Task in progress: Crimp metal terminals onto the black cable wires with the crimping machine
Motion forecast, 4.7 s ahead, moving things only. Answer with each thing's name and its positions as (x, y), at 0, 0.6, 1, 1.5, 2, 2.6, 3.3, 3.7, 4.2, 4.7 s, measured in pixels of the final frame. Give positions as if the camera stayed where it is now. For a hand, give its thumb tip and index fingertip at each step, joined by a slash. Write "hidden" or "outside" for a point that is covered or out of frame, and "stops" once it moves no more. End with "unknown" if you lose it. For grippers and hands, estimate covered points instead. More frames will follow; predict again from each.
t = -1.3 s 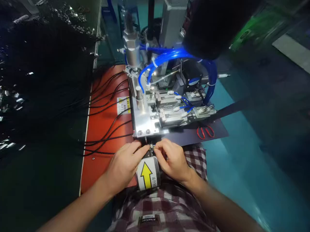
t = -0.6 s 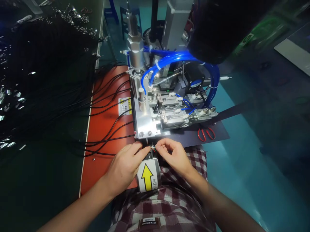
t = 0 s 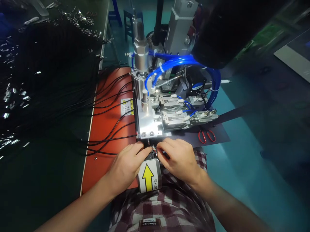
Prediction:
left hand: (146, 155)/(151, 149) (146, 154)/(152, 150) (146, 154)/(151, 149) (147, 156)/(152, 148) (146, 154)/(153, 148) (145, 154)/(152, 148) (145, 154)/(152, 148) (140, 154)/(149, 150) stops
right hand: (159, 149)/(159, 151) (159, 148)/(158, 151) (159, 149)/(158, 152) (157, 152)/(158, 156) (161, 149)/(159, 152) (159, 147)/(159, 152) (156, 145)/(159, 150) (157, 143)/(158, 149) (157, 143)/(159, 150) (160, 142)/(159, 149)

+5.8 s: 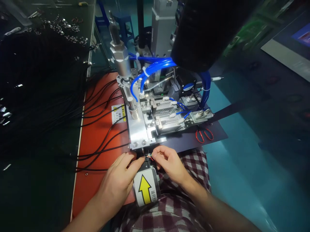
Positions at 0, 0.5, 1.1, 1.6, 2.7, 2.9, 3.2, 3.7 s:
black cable with stripped wire ends: (100, 169) (98, 171) (98, 172) (98, 171) (101, 170) (101, 170) (103, 169) (87, 172)
left hand: (134, 166)/(146, 159) (133, 166)/(144, 159) (133, 167)/(145, 160) (135, 167)/(145, 160) (137, 170)/(147, 161) (138, 168)/(148, 159) (140, 169)/(148, 159) (116, 179)/(125, 165)

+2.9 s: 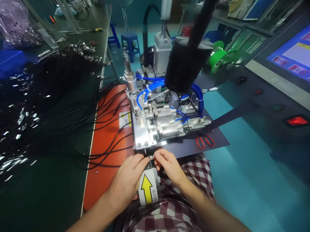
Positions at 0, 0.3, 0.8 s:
black cable with stripped wire ends: (111, 166) (112, 166) (99, 167)
left hand: (142, 167)/(151, 159) (144, 168)/(150, 160) (123, 176)/(131, 164)

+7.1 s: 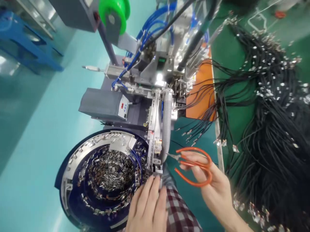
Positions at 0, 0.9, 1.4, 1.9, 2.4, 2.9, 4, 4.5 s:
orange-handled scissors: (189, 164) (164, 146) (173, 144) (173, 147) (166, 145) (168, 147) (172, 143) (167, 142)
right hand: (194, 170)/(189, 161) (167, 150)/(161, 143) (176, 147)/(170, 140) (176, 150)/(171, 141) (167, 149)/(162, 142) (168, 150)/(164, 143) (173, 147)/(168, 138) (167, 147)/(163, 140)

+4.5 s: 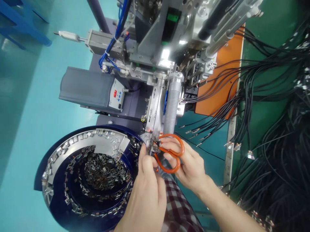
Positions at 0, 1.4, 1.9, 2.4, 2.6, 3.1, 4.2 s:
orange-handled scissors: (167, 151) (176, 157) (177, 157) stops
left hand: (156, 174)/(161, 165) (154, 169)/(159, 167) (154, 169)/(156, 169) stops
right hand: (167, 156)/(162, 147) (177, 160)/(171, 151) (178, 161)/(172, 152) (178, 161)/(174, 151) (180, 161)/(176, 151) (179, 161)/(174, 151) (180, 160)/(176, 149)

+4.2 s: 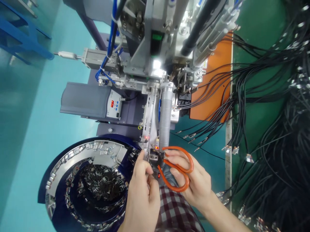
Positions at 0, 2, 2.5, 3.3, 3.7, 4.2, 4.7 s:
orange-handled scissors: (172, 166) (180, 168) (169, 161) (163, 156) (164, 154) (164, 148) (165, 142)
left hand: (152, 179)/(152, 178) (150, 176)/(150, 174) (151, 176)/(150, 176) (154, 174)/(156, 174) (156, 171)/(155, 173) (154, 170)/(154, 171) (152, 170)/(154, 173)
right hand: (175, 170)/(169, 160) (182, 173)/(178, 162) (171, 167)/(165, 157) (166, 163)/(159, 153) (167, 160)/(160, 150) (164, 154)/(160, 144) (166, 147)/(161, 138)

